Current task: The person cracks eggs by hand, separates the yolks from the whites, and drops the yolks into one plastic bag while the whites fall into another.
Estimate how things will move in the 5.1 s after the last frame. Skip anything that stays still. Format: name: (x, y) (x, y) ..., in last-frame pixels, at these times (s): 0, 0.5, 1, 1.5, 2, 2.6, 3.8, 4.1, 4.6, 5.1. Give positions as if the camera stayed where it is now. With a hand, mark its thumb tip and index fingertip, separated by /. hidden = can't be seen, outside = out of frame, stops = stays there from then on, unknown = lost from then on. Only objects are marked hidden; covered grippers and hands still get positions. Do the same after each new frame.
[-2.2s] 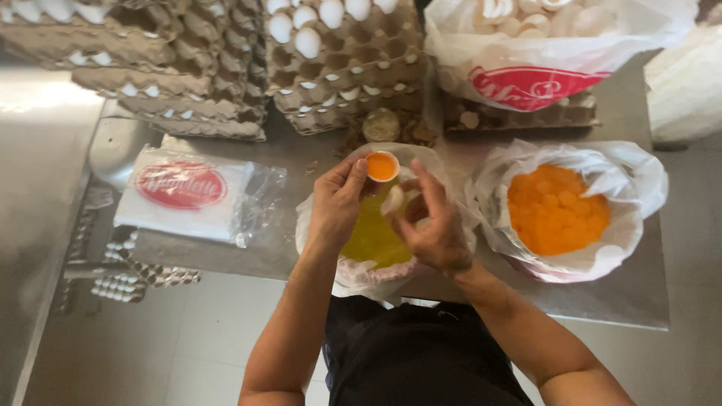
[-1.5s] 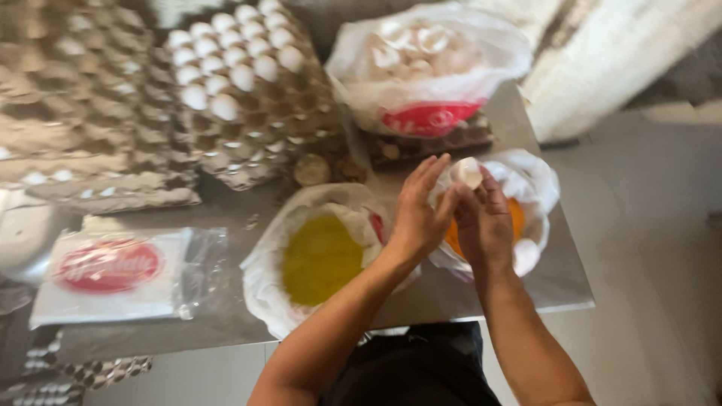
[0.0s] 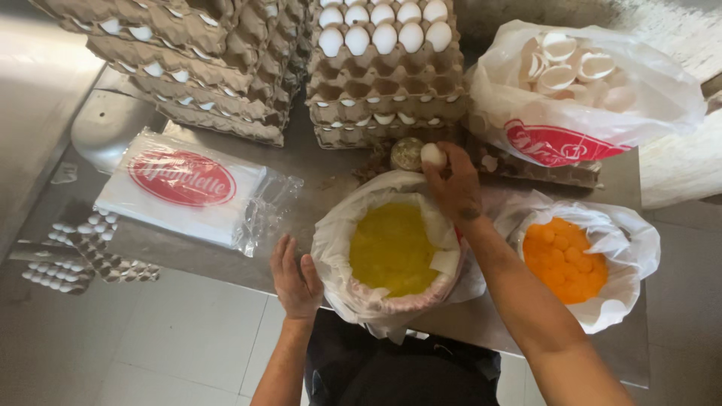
white egg: (433, 157) (439, 196) (448, 207) (439, 204) (432, 216) (417, 212) (446, 200) (562, 245) (598, 154) hidden
left hand: (307, 255)/(293, 240) (433, 200)/(427, 172) (450, 211)/(446, 193) (423, 186)/(423, 178) (421, 225)/(417, 205) (403, 222)/(396, 199) (429, 248)/(420, 211) (403, 224)/(394, 204) (495, 203)/(476, 163) (309, 251)/(295, 233)
right hand: (430, 159)/(445, 141) (459, 191)/(442, 179) (443, 216)/(443, 192) (446, 222)/(449, 196) (441, 230)/(447, 199) (431, 227)/(436, 199) (451, 215)/(460, 192) (560, 251)/(580, 229) (590, 173)/(613, 145) (443, 40)/(436, 0)

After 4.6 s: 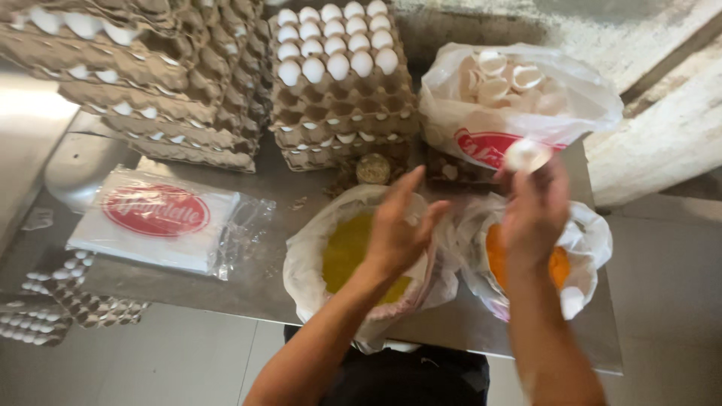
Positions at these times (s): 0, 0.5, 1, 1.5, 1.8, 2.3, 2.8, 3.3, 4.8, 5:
white egg: (387, 61) (381, 53) (400, 129) (400, 164) (397, 188) (397, 209) (394, 209) (392, 211) (376, 215) (391, 208)
left hand: (441, 208)/(420, 172) (277, 270)/(262, 253) (276, 270)/(261, 254) (274, 268)/(261, 251) (368, 215)/(356, 189) (397, 219)/(390, 200) (394, 211)/(388, 199) (377, 217)/(371, 197) (360, 224)/(348, 206) (379, 240)/(352, 202)
right hand: (523, 174)/(540, 148) (389, 65)/(378, 31) (394, 139)/(403, 120) (393, 172)/(404, 151) (419, 181)/(406, 178) (401, 224)/(401, 199) (405, 222)/(402, 201) (414, 225)/(412, 202) (398, 226)/(399, 204) (404, 216)/(401, 195)

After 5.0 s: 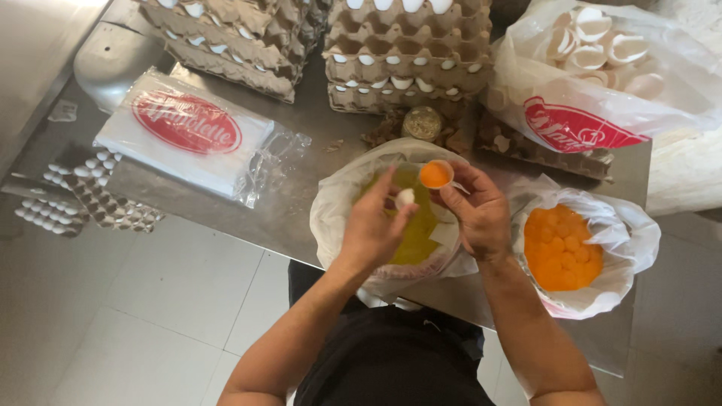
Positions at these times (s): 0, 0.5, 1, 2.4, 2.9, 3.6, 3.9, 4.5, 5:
white egg: (433, 177) (430, 169) (435, 159) hidden hidden hidden hidden hidden hidden
white egg: (440, 5) (440, 5) (440, 5) (440, 5) (467, 11) (450, 124) (449, 151) (446, 181) (441, 181)
left hand: (415, 208)/(394, 163) (425, 216)/(419, 154) (400, 218)/(396, 172) (315, 199)/(304, 179) (319, 219)/(302, 198) (311, 213)/(299, 195) (355, 183)/(343, 161) (444, 192)/(439, 170) (441, 178)/(436, 161)
right hand: (446, 188)/(447, 165) (448, 179)/(445, 154) (444, 174)/(450, 151) (478, 30)/outside (457, 30)/(471, 11) (442, 131)/(454, 114) (476, 148)/(458, 140) (443, 198)/(449, 172) (443, 199)/(448, 176)

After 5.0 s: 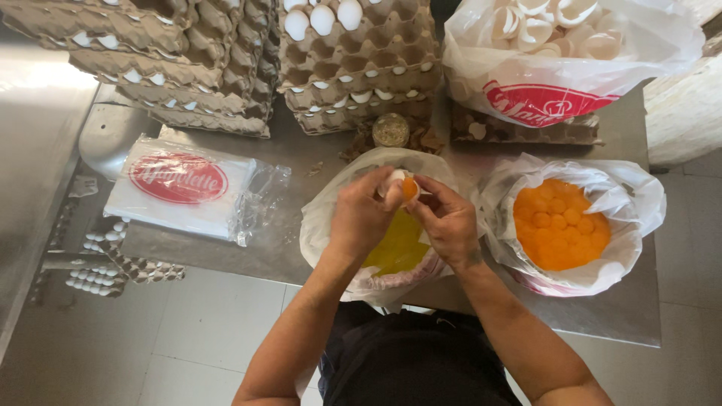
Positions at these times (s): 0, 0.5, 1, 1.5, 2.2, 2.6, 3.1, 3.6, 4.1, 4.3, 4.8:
white egg: (403, 186) (398, 185) (394, 194) (392, 197) (379, 189) (391, 188) (551, 198) (636, 122) hidden hidden hidden
white egg: (350, 14) (350, 14) (350, 14) (350, 14) (350, 14) (350, 14) (350, 14) (350, 14) (350, 14) (347, 20) (411, 131)
left hand: (397, 184)/(392, 168) (381, 188)/(376, 171) (381, 201)/(383, 185) (375, 199)/(378, 190) (367, 182)/(368, 170) (376, 181)/(381, 170) (523, 183)/(528, 163) (479, 186)/(461, 151) (293, 242)/(282, 229) stops
right hand: (409, 203)/(411, 178) (420, 203)/(422, 177) (411, 207)/(414, 183) (399, 214)/(404, 187) (374, 243)/(428, 179) (391, 238)/(443, 178) (551, 219)/(599, 202) (630, 148)/(655, 125) (369, 28)/outside (357, 30)/outside (408, 137)/(419, 114)

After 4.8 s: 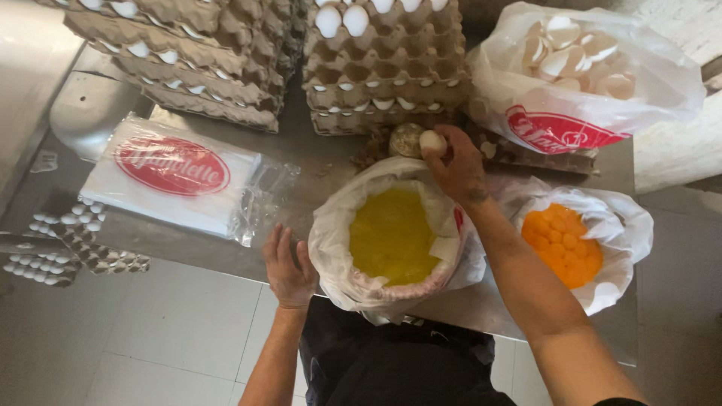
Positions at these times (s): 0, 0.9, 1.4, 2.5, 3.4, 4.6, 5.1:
white egg: (432, 143) (426, 197) (423, 209) (423, 203) (415, 205) (464, 186) (519, 214)
left hand: (301, 243)/(287, 229) (426, 208)/(424, 180) (429, 212)/(424, 195) (408, 215)/(399, 184) (399, 223)/(391, 194) (405, 227)/(403, 203) (518, 219)/(507, 193)
right hand: (429, 149)/(441, 128) (443, 202)/(427, 186) (424, 215)/(423, 193) (444, 219)/(448, 191) (433, 218)/(440, 188) (472, 201)/(481, 178) (520, 232)/(534, 207)

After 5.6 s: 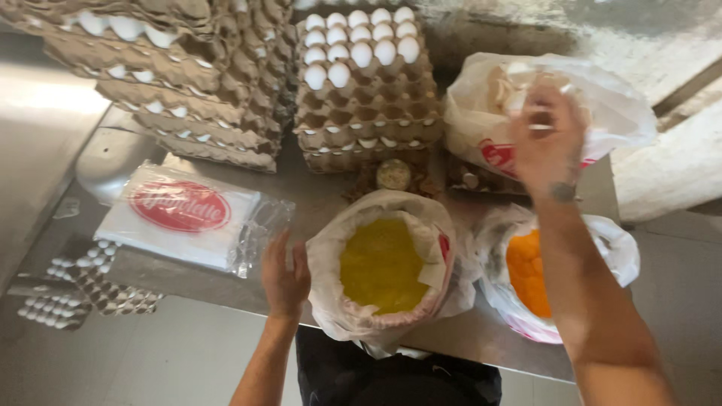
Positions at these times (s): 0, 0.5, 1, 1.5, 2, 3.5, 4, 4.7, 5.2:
white egg: (338, 74) (336, 76) (410, 168) (420, 175) (416, 220) (404, 217) (404, 225) (391, 226) (399, 229)
left hand: (301, 244)/(288, 228) (290, 267)/(275, 254) (288, 267)/(275, 256) (283, 266)/(272, 255) (413, 228)/(410, 208) (374, 204)/(381, 198) (395, 238)/(385, 221) (380, 230)/(371, 214) (389, 225)/(385, 215)
right hand: (516, 112)/(535, 87) (342, 82)/(326, 50) (407, 170)/(418, 150) (429, 178)/(430, 166) (427, 232)/(419, 208) (428, 237)/(429, 213) (420, 237)/(423, 211) (410, 241)/(412, 215) (406, 244)/(411, 217)

